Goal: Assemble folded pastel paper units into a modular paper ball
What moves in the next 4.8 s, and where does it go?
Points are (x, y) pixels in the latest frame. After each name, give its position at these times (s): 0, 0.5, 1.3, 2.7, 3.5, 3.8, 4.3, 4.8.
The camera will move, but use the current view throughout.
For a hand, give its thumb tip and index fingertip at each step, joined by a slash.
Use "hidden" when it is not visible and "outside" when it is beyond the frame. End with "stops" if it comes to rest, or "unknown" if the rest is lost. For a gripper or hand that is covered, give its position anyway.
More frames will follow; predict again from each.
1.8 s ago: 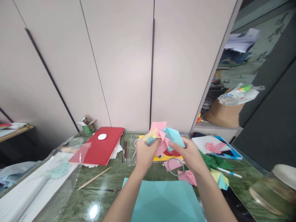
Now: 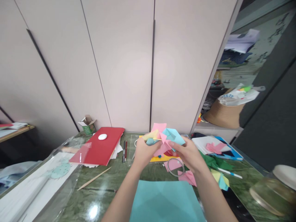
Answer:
pastel modular origami assembly: (162, 138) (163, 138) (159, 141) (161, 143) (162, 146) (163, 147) (163, 146) (163, 153)
left hand: (161, 142)/(159, 144) (158, 142)/(158, 143) (158, 140)/(154, 142) (158, 140)/(160, 138) (159, 143)/(161, 137) (161, 144)/(163, 139) (161, 144)/(163, 139) (160, 146)/(167, 145)
right hand: (169, 142)/(169, 142) (169, 142)/(169, 141) (170, 139)/(165, 137) (175, 140)/(172, 137) (173, 142)/(172, 142) (173, 143)/(172, 142) (170, 144)/(168, 142) (170, 147)/(167, 146)

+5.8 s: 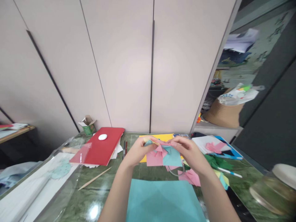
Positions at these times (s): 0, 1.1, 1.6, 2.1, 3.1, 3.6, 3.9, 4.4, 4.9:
left hand: (158, 145)/(164, 145) (163, 159)/(167, 146) (162, 143)/(162, 141) (166, 150)/(166, 145) (167, 148)/(161, 145) (162, 145)/(161, 142) (162, 148)/(160, 142) stops
right hand: (172, 142)/(169, 146) (176, 139)/(174, 133) (169, 143)/(170, 129) (170, 146)/(171, 130) (169, 147)/(167, 141) (173, 144)/(172, 151) (175, 143)/(180, 155) (172, 144)/(176, 153) (171, 148)/(174, 153)

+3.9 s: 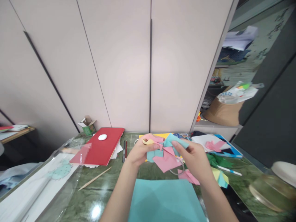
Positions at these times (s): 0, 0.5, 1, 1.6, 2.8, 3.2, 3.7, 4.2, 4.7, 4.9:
pastel modular origami assembly: (165, 151) (163, 151) (162, 151) (161, 150) (163, 165) (163, 159) (164, 160) (164, 151) (166, 157) (166, 156)
left hand: (160, 147)/(159, 142) (159, 146)/(157, 141) (159, 148)/(159, 140) (157, 144)/(156, 138) (165, 158)/(166, 155) (166, 157)/(165, 155) (167, 157)/(167, 157) (164, 153)/(168, 152) (167, 152)/(164, 149) (166, 150)/(161, 148)
right hand: (173, 143)/(178, 154) (171, 144)/(175, 152) (169, 147)/(173, 152) (170, 146)/(171, 151) (171, 146)/(164, 145) (167, 146)/(165, 143) (168, 145)/(166, 143) (172, 145)/(169, 142) (176, 140)/(172, 134) (171, 145)/(169, 135)

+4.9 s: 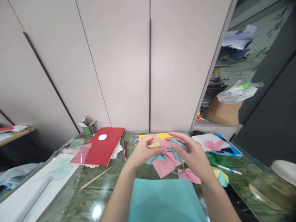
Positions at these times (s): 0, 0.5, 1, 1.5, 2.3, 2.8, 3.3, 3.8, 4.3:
pastel modular origami assembly: (166, 155) (167, 162) (165, 146) (165, 150) (163, 150) (163, 154) (163, 153) (164, 148) (165, 147)
left hand: (166, 150)/(161, 147) (170, 156)/(164, 152) (162, 140)/(160, 139) (163, 145)/(163, 144) (162, 143)/(160, 143) (163, 147)/(161, 146) (160, 143)/(159, 136) (157, 142)/(158, 139) (158, 142)/(159, 139)
right hand: (171, 144)/(169, 134) (172, 142)/(165, 135) (168, 144)/(167, 140) (170, 143)/(169, 147) (168, 143)/(165, 144) (167, 145)/(169, 150) (168, 142)/(166, 143) (170, 141)/(167, 141) (170, 140)/(170, 143)

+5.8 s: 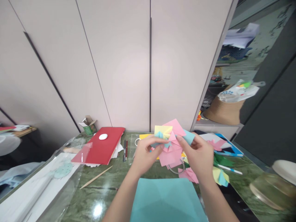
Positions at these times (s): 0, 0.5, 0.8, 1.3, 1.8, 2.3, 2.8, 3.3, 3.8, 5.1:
pastel modular origami assembly: (171, 141) (164, 137) (164, 137) (164, 141) (166, 139) (165, 140) (166, 147) (162, 139) (164, 138) (165, 139)
left hand: (164, 145)/(170, 143) (157, 136)/(142, 123) (162, 139)/(162, 135) (160, 139)/(158, 133) (163, 139)/(158, 143) (164, 140)/(163, 136) (166, 144)/(165, 143) (161, 137)/(159, 136) (158, 135)/(160, 131) (156, 139)/(148, 121)
right hand: (179, 137)/(179, 138) (171, 142)/(172, 142) (171, 140)/(172, 136) (167, 141)/(168, 140) (169, 138)/(169, 136) (168, 139)/(166, 136) (168, 142)/(167, 143) (167, 141)/(165, 140) (168, 139)/(168, 136) (171, 142)/(169, 138)

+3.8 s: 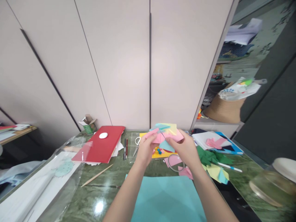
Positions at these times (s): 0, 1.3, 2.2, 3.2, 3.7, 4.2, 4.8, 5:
left hand: (158, 133)/(160, 130) (156, 137)/(148, 119) (161, 137)/(158, 128) (160, 138)/(153, 123) (161, 139)/(159, 131) (161, 143)/(158, 136) (163, 141)/(154, 125) (164, 141)/(163, 132)
right hand: (169, 137)/(168, 134) (172, 140)/(169, 136) (168, 136)/(169, 129) (164, 140)/(163, 136) (164, 141)/(161, 136) (171, 144)/(166, 136) (172, 143)/(171, 135) (172, 141)/(170, 133)

